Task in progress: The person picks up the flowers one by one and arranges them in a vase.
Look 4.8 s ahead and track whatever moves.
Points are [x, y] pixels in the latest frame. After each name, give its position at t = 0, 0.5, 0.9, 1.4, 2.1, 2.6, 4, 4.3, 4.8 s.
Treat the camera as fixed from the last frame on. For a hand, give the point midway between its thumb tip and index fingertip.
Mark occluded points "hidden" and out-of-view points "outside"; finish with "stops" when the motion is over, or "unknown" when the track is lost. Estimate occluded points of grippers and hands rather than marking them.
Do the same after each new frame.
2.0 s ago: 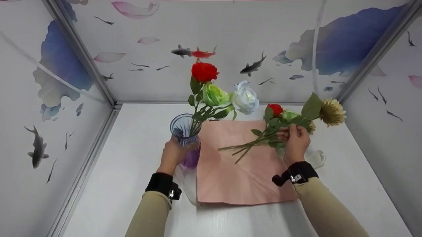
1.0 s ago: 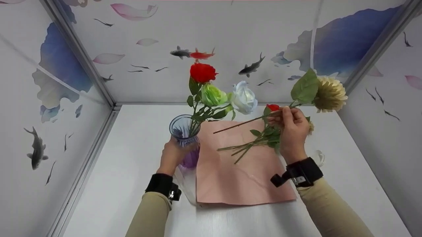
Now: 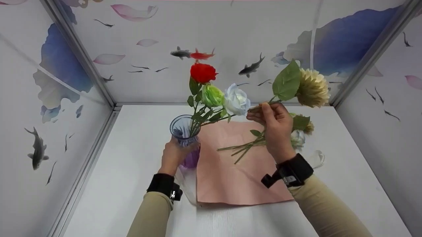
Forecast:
pale yellow artificial sunflower: [295, 90] [271, 91] [258, 96] [249, 98] [240, 106] [233, 109] [218, 91] hidden hidden
right hand: [264, 107] [247, 112] [235, 116] [225, 117] [213, 126] [208, 127] [208, 125] [216, 129] [238, 137]

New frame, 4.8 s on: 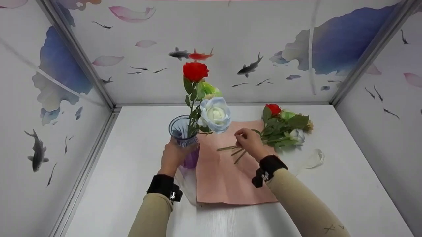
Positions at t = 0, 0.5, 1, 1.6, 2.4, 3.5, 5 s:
pale blue artificial rose: [286, 139] [286, 139] [286, 139] [286, 139] [286, 143] [284, 148] [289, 130]
right hand: [238, 137] [251, 141] [262, 144] [269, 150] [268, 152] [269, 158] [286, 140]

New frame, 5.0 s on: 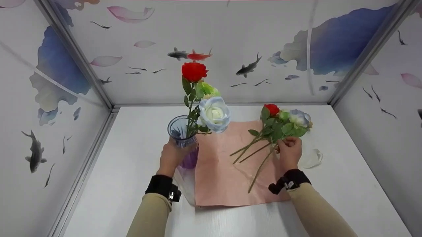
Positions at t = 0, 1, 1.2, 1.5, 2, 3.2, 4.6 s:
pale blue artificial rose: [288, 130] [283, 100] [285, 99] [290, 98] [290, 104] [244, 122] [224, 97]
right hand: [285, 140] [273, 115] [272, 113] [272, 116] [266, 117] [220, 127] [215, 105]

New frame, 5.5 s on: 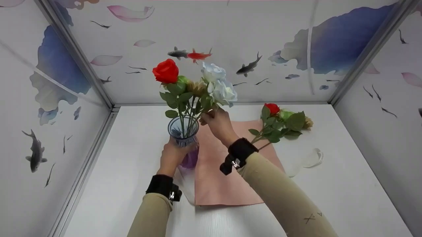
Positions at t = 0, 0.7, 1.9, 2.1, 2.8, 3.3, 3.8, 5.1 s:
pale blue artificial rose: [215, 100] [214, 102] [215, 110] stops
pale yellow artificial sunflower: [294, 125] [294, 125] [294, 125] [294, 125] [294, 125] [294, 125] [295, 126] [298, 135]
right hand: [205, 110] [206, 125] [232, 139] [238, 141] [256, 147] [264, 149] [266, 150] [269, 159]

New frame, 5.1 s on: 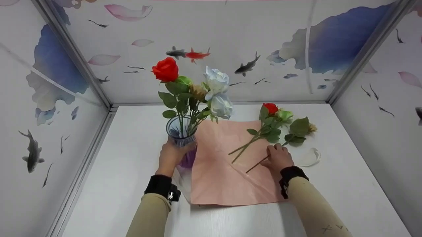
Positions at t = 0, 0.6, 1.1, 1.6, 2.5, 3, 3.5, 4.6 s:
pale yellow artificial sunflower: [296, 134] [302, 142] [301, 142] [302, 142] [296, 136] [296, 137] [301, 136] [300, 111]
right hand: [268, 159] [267, 160] [270, 149] [280, 154] [290, 153] [283, 155] [286, 151] [280, 127]

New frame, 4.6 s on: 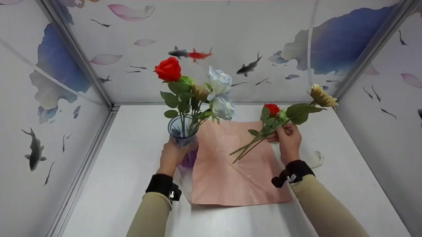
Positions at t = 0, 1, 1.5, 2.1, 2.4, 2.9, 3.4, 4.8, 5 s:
pale yellow artificial sunflower: [301, 112] [294, 91] [296, 86] [291, 89] [279, 91] [257, 101] [237, 107] [220, 111] [219, 107]
right hand: [281, 127] [261, 115] [256, 113] [246, 111] [236, 113] [218, 121] [209, 124] [201, 125] [201, 124]

